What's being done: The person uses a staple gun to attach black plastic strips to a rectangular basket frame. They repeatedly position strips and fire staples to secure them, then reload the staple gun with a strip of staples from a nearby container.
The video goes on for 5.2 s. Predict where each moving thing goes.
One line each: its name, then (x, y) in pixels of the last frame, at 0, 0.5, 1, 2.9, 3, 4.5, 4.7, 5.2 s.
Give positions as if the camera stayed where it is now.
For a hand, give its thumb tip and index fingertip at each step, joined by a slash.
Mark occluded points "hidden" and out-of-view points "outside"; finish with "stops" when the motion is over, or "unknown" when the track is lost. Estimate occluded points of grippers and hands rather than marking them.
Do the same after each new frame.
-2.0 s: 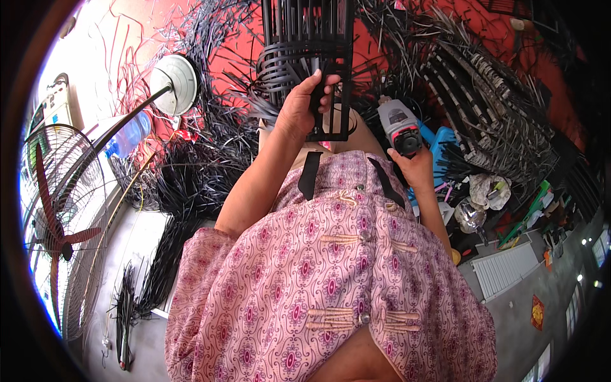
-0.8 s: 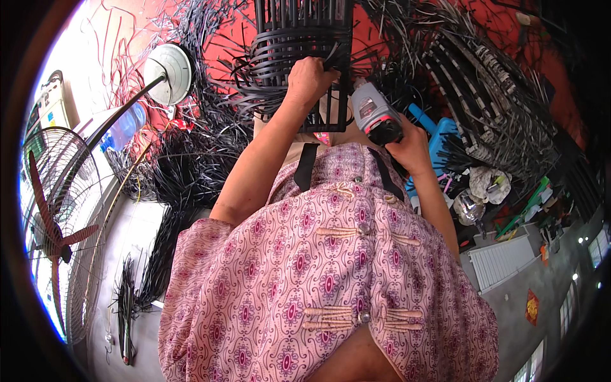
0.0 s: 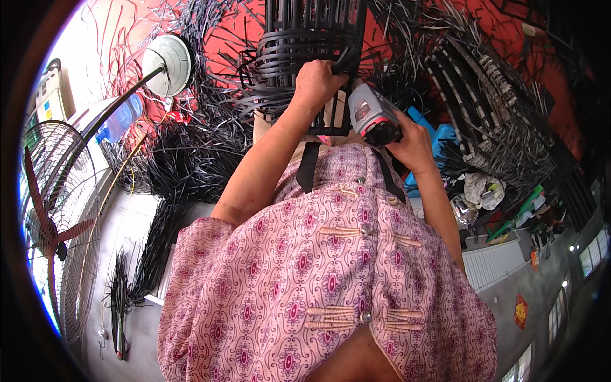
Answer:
grey and red staple gun: (371, 113) (375, 110) (433, 125) (394, 118) (393, 119) (371, 115) (375, 110) (427, 124)
bundle of black plastic strips: (294, 86) (294, 88) (181, 118) (299, 87) (298, 87) (299, 89) (301, 89) (297, 92)
left hand: (346, 78)/(334, 71) (343, 72)/(332, 69) (119, 104)/(138, 96) (345, 82)/(334, 79) (345, 82)/(333, 79) (349, 83)/(336, 77) (352, 84)/(337, 75) (347, 87)/(341, 79)
right hand: (379, 138)/(389, 110) (383, 137)/(391, 112) (417, 146)/(425, 139) (389, 143)/(398, 131) (388, 144)/(397, 129) (378, 139)/(386, 116) (381, 139)/(389, 118) (411, 148)/(419, 142)

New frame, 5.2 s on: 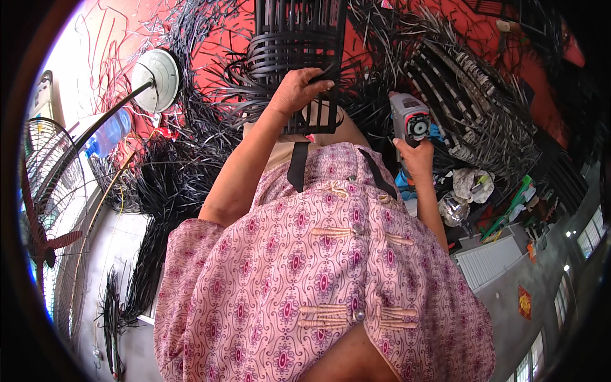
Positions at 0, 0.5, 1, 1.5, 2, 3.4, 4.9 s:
grey and red staple gun: (410, 117) (399, 116) (392, 115) (378, 120) (374, 120) (352, 118) (379, 24)
bundle of black plastic strips: (283, 94) (188, 129) (301, 78) (308, 80) (283, 91) stops
left hand: (330, 86)/(324, 79) (159, 88)/(174, 85) (316, 88)/(311, 86) (321, 89)/(319, 81) (326, 84)/(314, 83) stops
right hand: (395, 141)/(403, 136) (387, 141)/(395, 133) (383, 143)/(391, 130) (375, 147)/(383, 130) (375, 149)/(381, 127) (362, 142)/(369, 115) (381, 61)/(393, 40)

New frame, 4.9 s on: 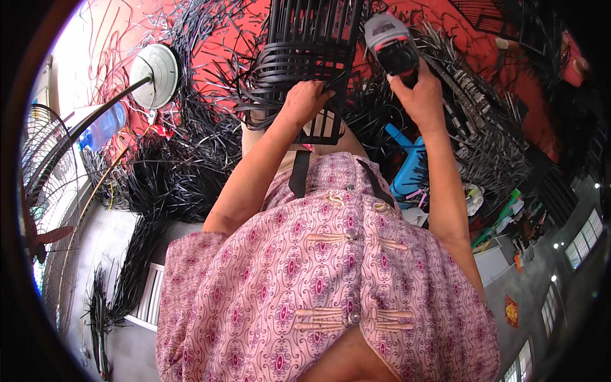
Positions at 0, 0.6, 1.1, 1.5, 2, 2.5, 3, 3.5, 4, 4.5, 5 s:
grey and red staple gun: (391, 44) (384, 95) (361, 128) (361, 129) (360, 129) (360, 128) (390, 32) (355, 3) outside stops
bundle of black plastic strips: (284, 102) (284, 102) (282, 102) (282, 102) (281, 104) (283, 103) (293, 97) (202, 154) (181, 121) (255, 143) (239, 130)
left hand: (333, 93)/(321, 93) (332, 99)/(322, 94) (331, 101)/(322, 94) (332, 100)/(322, 94) (332, 100)/(323, 93) (332, 99)/(322, 93) (315, 91)/(308, 94) (182, 170)/(184, 171) (195, 134)/(206, 137) (286, 194)/(288, 156) (178, 116)/(259, 117)
right hand: (390, 80)/(402, 60) (375, 125)/(383, 112) (364, 152)/(370, 131) (364, 154)/(369, 132) (362, 153)/(369, 131) (362, 152)/(369, 132) (390, 65)/(403, 38) (324, 1)/outside (257, 98)/(258, 67) (248, 172)/(230, 146) (226, 127)/(222, 126)

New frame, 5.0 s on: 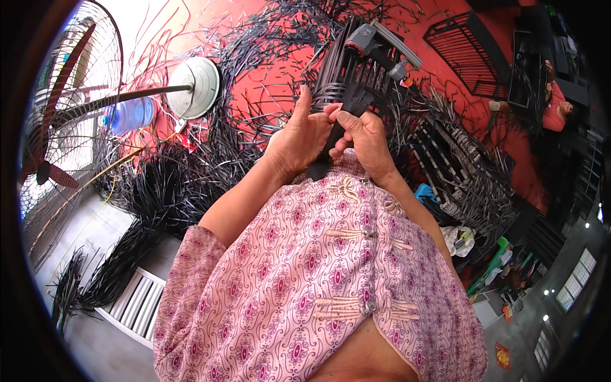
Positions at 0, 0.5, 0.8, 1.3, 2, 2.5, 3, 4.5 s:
bundle of black plastic strips: (344, 118) (349, 101) (347, 100) (350, 98) (356, 95) (360, 98) (357, 98) (325, 146)
left hand: (311, 94)/(352, 117) (332, 119)/(337, 136) (330, 114)/(338, 135) (333, 111)/(342, 132) (337, 108)/(344, 126) (336, 111)/(342, 127) (337, 112)/(343, 126) (397, 105)/(392, 101)
right hand: (340, 113)/(330, 114) (351, 98)/(347, 84) (350, 99)/(349, 82) (356, 92)/(357, 81) (366, 81)/(370, 73) (378, 80)/(383, 75) (371, 83)/(382, 65) (308, 126)/(306, 133)

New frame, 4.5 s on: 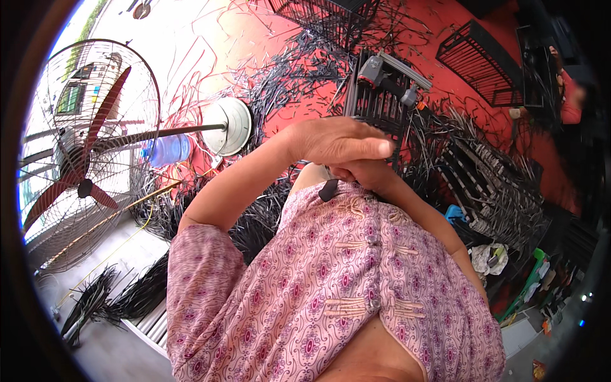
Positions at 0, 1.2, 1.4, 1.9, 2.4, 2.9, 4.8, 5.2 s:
bundle of black plastic strips: (336, 172) (341, 108) (361, 156) (358, 157) (360, 139) (366, 140) (350, 143) (345, 142)
left hand: (383, 129)/(391, 126) (216, 139)/(210, 129) (272, 182)/(262, 149) (360, 171)/(365, 158) (348, 154)/(351, 168) (351, 157)/(356, 169) (347, 139)/(362, 156) (349, 143)/(363, 157)
right hand: (322, 157)/(322, 163) (594, 113)/(595, 117) (498, 95)/(483, 99) (381, 110)/(363, 112) (350, 123)/(348, 126) (358, 135)/(359, 132) (370, 124)/(373, 125) (366, 125)/(368, 124)

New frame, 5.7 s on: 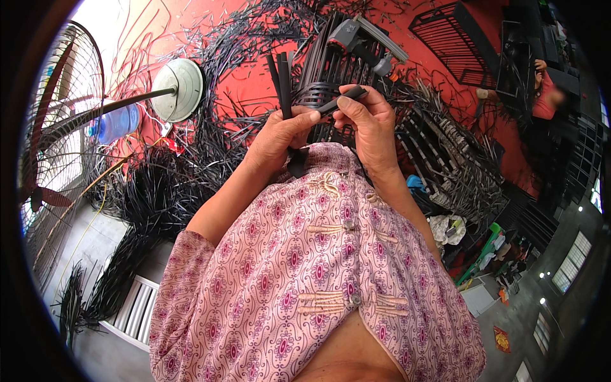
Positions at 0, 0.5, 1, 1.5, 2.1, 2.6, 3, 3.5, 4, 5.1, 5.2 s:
grey and red staple gun: (362, 42) (362, 42) (362, 42) (393, 82) (423, 128) (373, 194) (361, 193) (357, 191) stops
bundle of black plastic strips: (305, 109) (299, 108) (290, 112) (285, 168) (310, 152) (317, 152) stops
left hand: (314, 114)/(316, 121) (306, 109)/(302, 123) (300, 118)/(299, 131) (294, 168)/(295, 174) (319, 156)/(317, 158) (324, 159)/(314, 159) stops
right hand: (344, 99)/(341, 90) (343, 101)/(337, 88) (370, 75)/(374, 67) (361, 59)/(364, 48) (402, 146)/(407, 143) (365, 214)/(374, 200) (355, 210)/(366, 196) (351, 209)/(362, 194) (351, 205)/(361, 191) stops

